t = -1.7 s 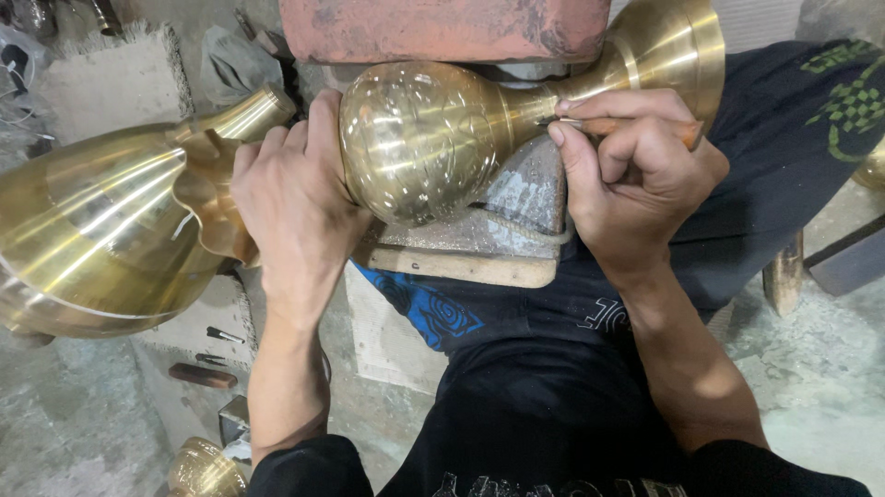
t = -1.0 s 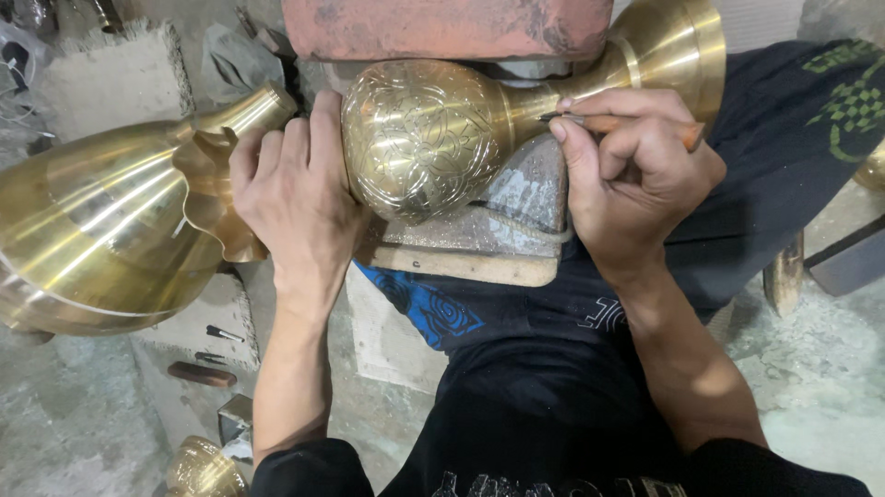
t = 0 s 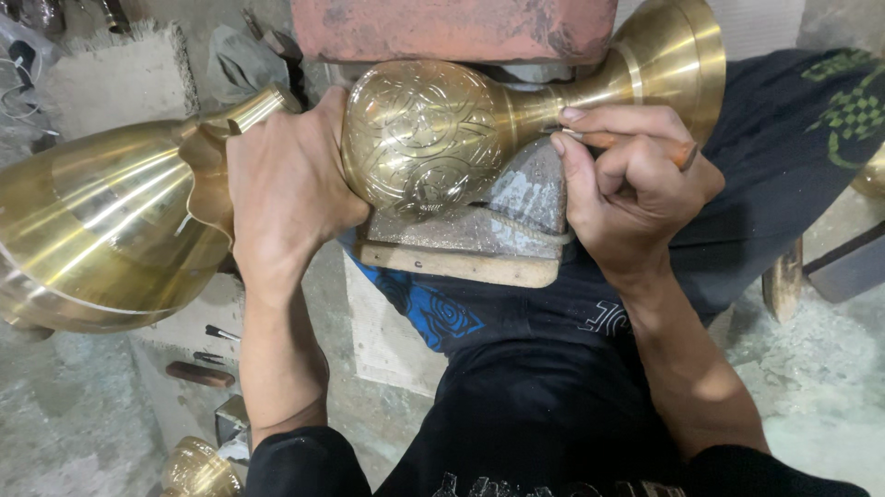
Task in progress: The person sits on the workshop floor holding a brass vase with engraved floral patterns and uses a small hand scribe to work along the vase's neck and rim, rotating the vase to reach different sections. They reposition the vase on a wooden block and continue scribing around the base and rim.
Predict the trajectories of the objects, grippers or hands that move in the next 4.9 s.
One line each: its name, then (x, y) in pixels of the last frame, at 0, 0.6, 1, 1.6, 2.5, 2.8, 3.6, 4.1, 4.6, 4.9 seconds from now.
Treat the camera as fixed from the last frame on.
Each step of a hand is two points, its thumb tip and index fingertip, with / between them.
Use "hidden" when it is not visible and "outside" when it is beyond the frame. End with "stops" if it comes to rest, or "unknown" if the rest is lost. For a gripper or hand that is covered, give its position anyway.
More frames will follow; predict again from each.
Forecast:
engraved brass vase with fluted rim: (442, 135) (485, 124) (509, 111) (526, 101) (557, 92) (542, 98) stops
wooden-handled hand scribe: (615, 142) (661, 118) (709, 96) (744, 73) (800, 58) (771, 74) (760, 76) (778, 80) (771, 77) (768, 78)
left hand: (351, 182)/(344, 117) (310, 205)/(197, 162) (310, 197)/(281, 120) (339, 195)/(303, 113) (379, 202)/(345, 115) (358, 201)/(327, 117) (361, 217)/(314, 121) (387, 230)/(348, 133) (379, 225)/(337, 123) (376, 224)/(334, 122)
right hand: (551, 131)/(606, 183) (596, 111)/(644, 160) (641, 95)/(684, 147) (673, 75)/(729, 109) (727, 65)/(793, 92) (701, 78)/(752, 112) (692, 68)/(743, 106) (711, 66)/(768, 99) (708, 63)/(756, 105) (703, 69)/(755, 107)

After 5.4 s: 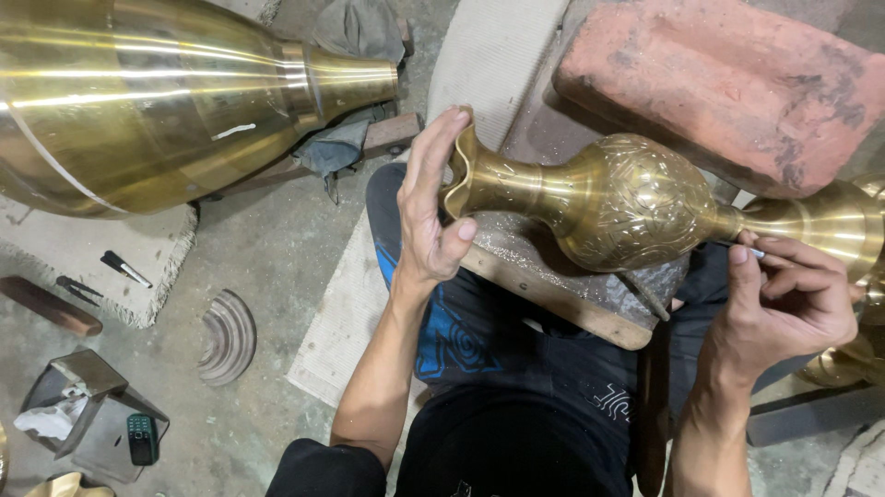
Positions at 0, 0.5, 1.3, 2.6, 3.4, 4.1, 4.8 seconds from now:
engraved brass vase with fluted rim: (647, 204) (635, 208) (635, 223) (633, 226) (636, 224) (632, 226) (624, 223)
wooden-handled hand scribe: (784, 264) (802, 292) (847, 354) (828, 354) (809, 351) (802, 351) (795, 353)
left hand: (471, 225)/(459, 119) (446, 222)/(443, 120) (454, 247)/(451, 146) (436, 261)/(437, 137) (442, 256)/(444, 138) (438, 256)/(443, 140) (436, 244)/(443, 131)
right hand: (743, 239)/(766, 284) (754, 268)/(789, 306) (838, 313)/(835, 305) (815, 320)/(831, 316) (826, 328)/(799, 325) (821, 331)/(798, 333) (816, 321)/(799, 320)

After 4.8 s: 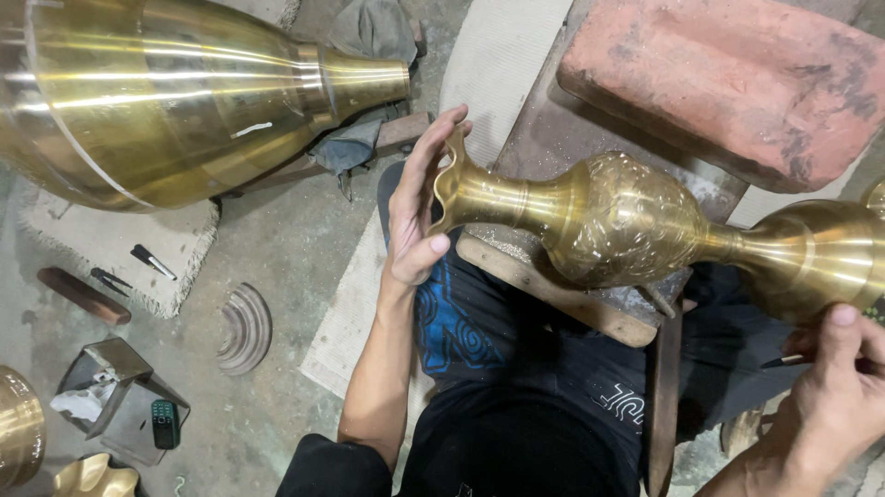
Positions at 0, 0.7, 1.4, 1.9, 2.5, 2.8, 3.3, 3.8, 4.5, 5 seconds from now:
engraved brass vase with fluted rim: (633, 221) (627, 215) (588, 220) (573, 212) (566, 223) (557, 211) (518, 233) (539, 239) (660, 262) (700, 245)
wooden-handled hand scribe: (816, 358) (818, 367) (837, 357) (800, 359) (777, 358) (775, 359) (818, 398) (704, 378) outside hidden
left hand: (441, 238)/(450, 127) (435, 195)/(440, 103) (390, 150)/(417, 83) (378, 138)/(412, 76) (493, 248)/(518, 174) (468, 216)/(524, 135) (448, 247)/(464, 159) (530, 337)/(546, 296) (741, 395)/(753, 365) (493, 216)/(450, 105)
right hand: (839, 324)/(820, 324) (850, 310)/(838, 315) (817, 306)/(800, 313) (789, 317)/(768, 305) (761, 313)/(751, 307) (758, 309)/(747, 300) (822, 374)/(822, 347) (650, 391)/(659, 357) (857, 406)/(859, 405) unknown

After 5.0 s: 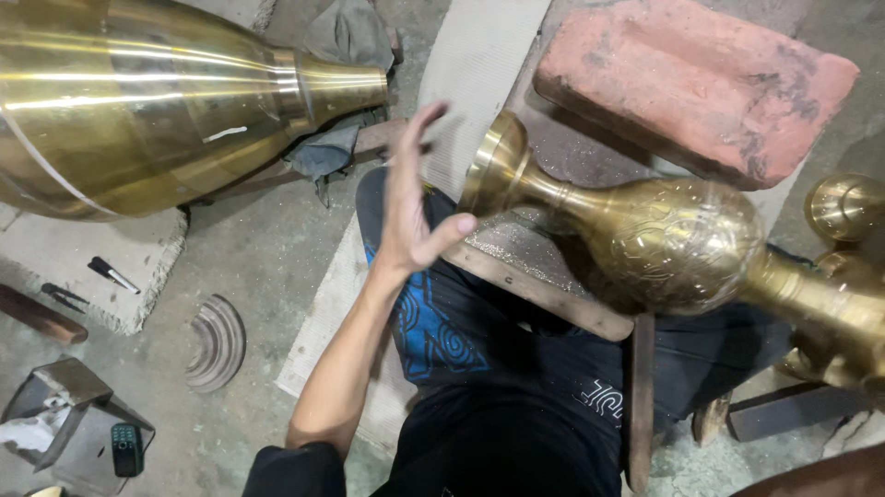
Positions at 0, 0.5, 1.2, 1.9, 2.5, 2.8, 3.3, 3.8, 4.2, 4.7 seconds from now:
engraved brass vase with fluted rim: (671, 242) (690, 243) (744, 276) (730, 252) (729, 279) (730, 279) (734, 278) (739, 280) (740, 277) (746, 271)
wooden-handled hand scribe: hidden hidden (661, 252) (714, 286) (634, 257) (628, 256) (627, 256) (628, 257) (628, 258) (633, 249)
left hand: (474, 219)/(429, 111) (508, 238)/(508, 145) (555, 271)/(562, 183) (535, 266)/(541, 182) (534, 274)/(539, 194) (531, 272)/(536, 192) (532, 269)/(539, 183) (535, 269)/(541, 183) (538, 262)/(543, 175) (543, 253)/(544, 166)

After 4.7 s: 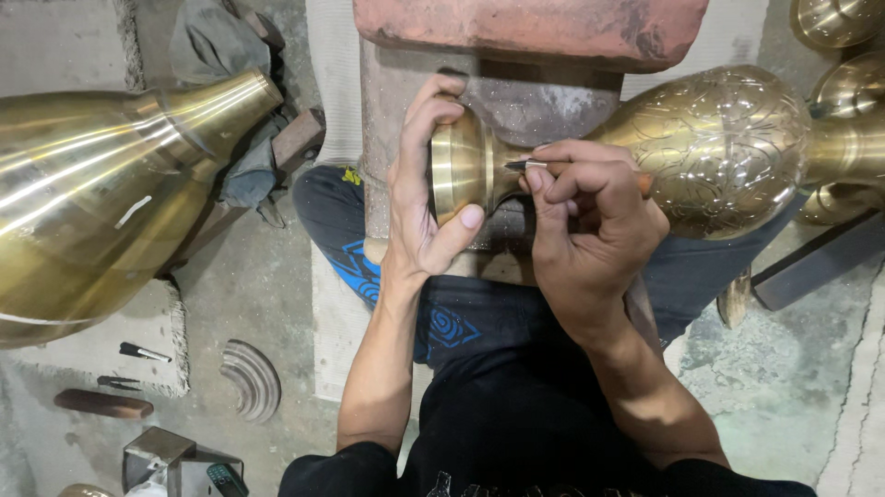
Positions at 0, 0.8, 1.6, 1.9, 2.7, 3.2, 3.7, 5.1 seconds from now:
engraved brass vase with fluted rim: (705, 152) (703, 163) (708, 170) (707, 168) (701, 163) (699, 162) (695, 165) (677, 162)
wooden-handled hand scribe: (574, 173) (592, 185) (610, 177) (606, 174) (590, 180) (617, 169) (604, 175) (563, 186)
left hand: (481, 213)/(453, 114) (493, 231)/(465, 124) (515, 215)/(484, 113) (512, 204)/(480, 101) (499, 179)/(472, 81) (513, 219)/(479, 101) (513, 202)/(470, 95) (463, 210)/(428, 106)
right hand: (533, 167)/(558, 192) (548, 176)/(559, 178) (563, 165)/(584, 195) (561, 163)/(588, 197) (542, 169)/(574, 207) (567, 155)/(591, 191) (558, 165)/(588, 200) (513, 177)/(542, 212)

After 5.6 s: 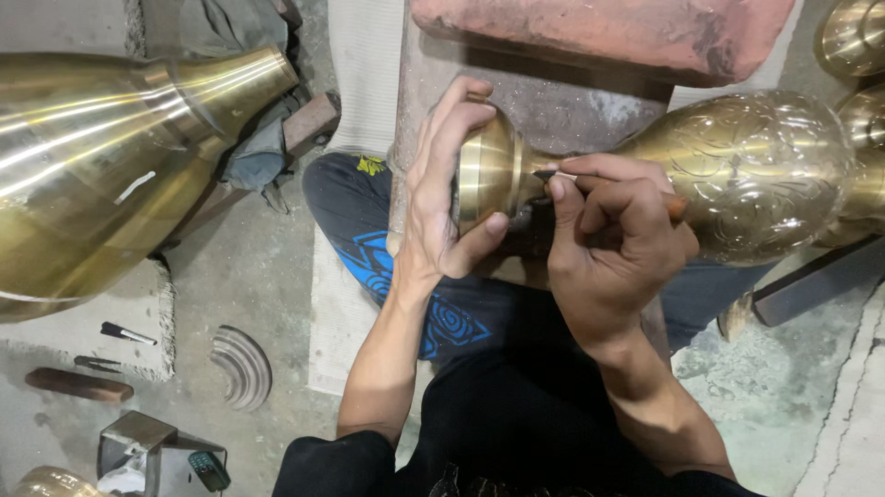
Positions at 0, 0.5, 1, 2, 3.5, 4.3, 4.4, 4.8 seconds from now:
engraved brass vase with fluted rim: (726, 175) (728, 168) (727, 166) (730, 169) (735, 167) stops
wooden-handled hand scribe: (606, 189) (604, 189) (601, 179) (603, 174) (612, 173) (618, 166) stops
left hand: (505, 218)/(479, 117) (504, 207)/(473, 101) (504, 196)/(456, 72) (497, 172)/(466, 50) (507, 161)/(483, 38) (510, 164)/(489, 40) (510, 164)/(487, 48) (514, 133)/(490, 40)
right hand: (553, 172)/(588, 218) (549, 173)/(589, 224) (550, 166)/(583, 213) (552, 155)/(583, 205) (555, 151)/(593, 202) (563, 147)/(599, 198) (566, 146)/(602, 200) (565, 151)/(602, 204)

